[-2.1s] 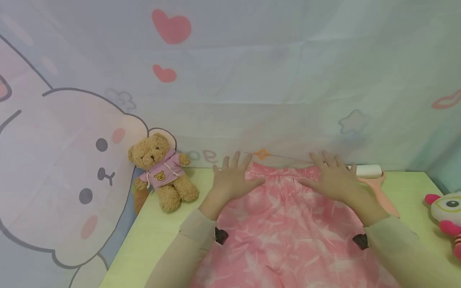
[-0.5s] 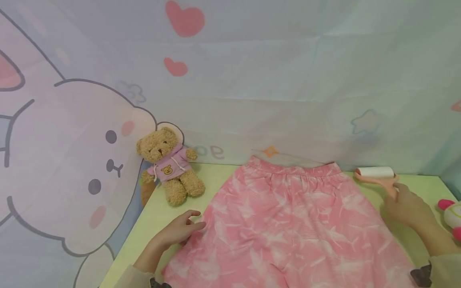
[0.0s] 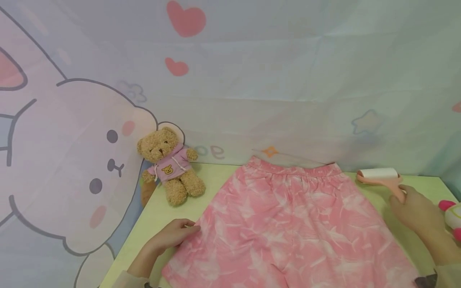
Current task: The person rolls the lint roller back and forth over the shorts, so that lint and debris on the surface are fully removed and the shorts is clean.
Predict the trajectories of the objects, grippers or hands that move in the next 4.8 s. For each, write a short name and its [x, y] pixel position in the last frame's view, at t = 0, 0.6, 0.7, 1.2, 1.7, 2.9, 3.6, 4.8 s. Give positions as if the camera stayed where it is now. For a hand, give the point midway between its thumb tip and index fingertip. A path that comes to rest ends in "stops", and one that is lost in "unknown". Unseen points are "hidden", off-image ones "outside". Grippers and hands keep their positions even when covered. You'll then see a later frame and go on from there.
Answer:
pink-handled lint roller: [385, 182] [357, 182] [350, 183] [293, 199] [245, 222] [215, 235] [235, 239] [287, 250]
left hand: [200, 223] [197, 230] [197, 230] [193, 234] stops
right hand: [386, 187] [358, 187] [349, 188] [298, 201] [253, 221] [221, 234] [240, 236] [291, 252]

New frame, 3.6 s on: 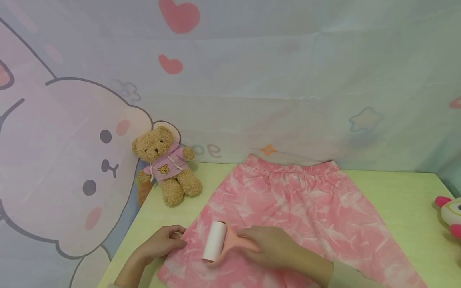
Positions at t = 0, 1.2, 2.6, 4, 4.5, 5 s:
pink-handled lint roller: [230, 241] [282, 254] [273, 250] [209, 239] [214, 230] [223, 210]
right hand: [238, 236] [289, 251] [279, 245] [216, 234] [222, 226] [229, 208]

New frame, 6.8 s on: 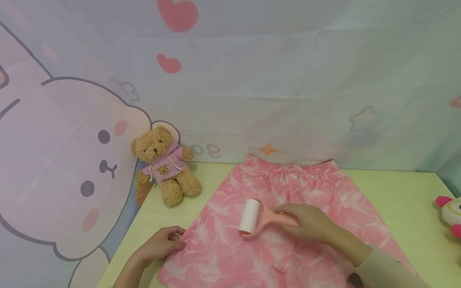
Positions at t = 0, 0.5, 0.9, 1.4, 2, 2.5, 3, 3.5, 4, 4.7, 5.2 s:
pink-handled lint roller: [267, 216] [294, 219] [309, 220] [296, 220] [267, 212] [242, 207] [231, 206] [236, 192] [246, 177] [251, 177] [266, 178]
right hand: [271, 214] [298, 218] [314, 219] [301, 219] [271, 211] [248, 206] [236, 203] [243, 193] [251, 178] [253, 177] [269, 178]

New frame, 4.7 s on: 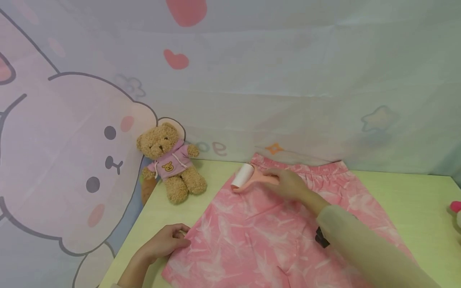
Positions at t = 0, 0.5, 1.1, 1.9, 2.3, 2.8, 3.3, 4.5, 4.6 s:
pink-handled lint roller: [256, 176] [272, 178] [294, 183] [312, 183] [311, 183] [291, 183] [276, 178] [266, 171] [272, 169]
right hand: [259, 176] [275, 177] [296, 182] [315, 182] [313, 183] [295, 182] [280, 179] [269, 171] [274, 170]

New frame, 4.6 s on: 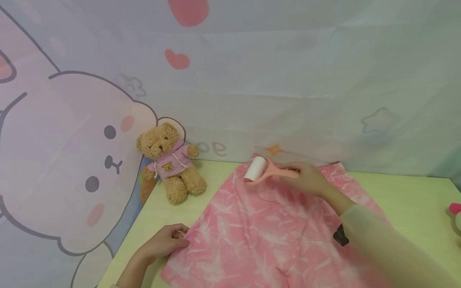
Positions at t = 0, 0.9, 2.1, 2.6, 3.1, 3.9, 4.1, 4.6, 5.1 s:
pink-handled lint roller: [272, 170] [315, 183] [343, 191] [361, 193] [381, 195] [372, 193] [364, 191] [348, 188] [331, 186]
right hand: [274, 171] [318, 183] [345, 190] [364, 192] [383, 193] [373, 191] [366, 190] [351, 188] [334, 186]

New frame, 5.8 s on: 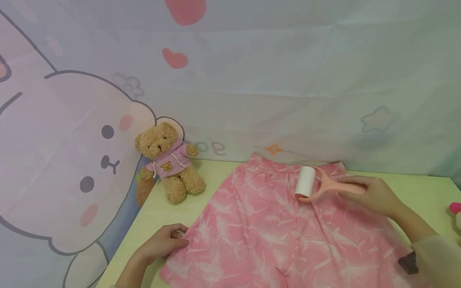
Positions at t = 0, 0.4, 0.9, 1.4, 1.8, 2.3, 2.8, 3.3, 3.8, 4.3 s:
pink-handled lint roller: [326, 183] [323, 199] [318, 210] [325, 211] [343, 213] [369, 214] [397, 215] [405, 217] [372, 215] [345, 209]
right hand: [331, 185] [328, 198] [324, 208] [330, 210] [346, 211] [372, 213] [399, 211] [404, 213] [376, 212] [350, 208]

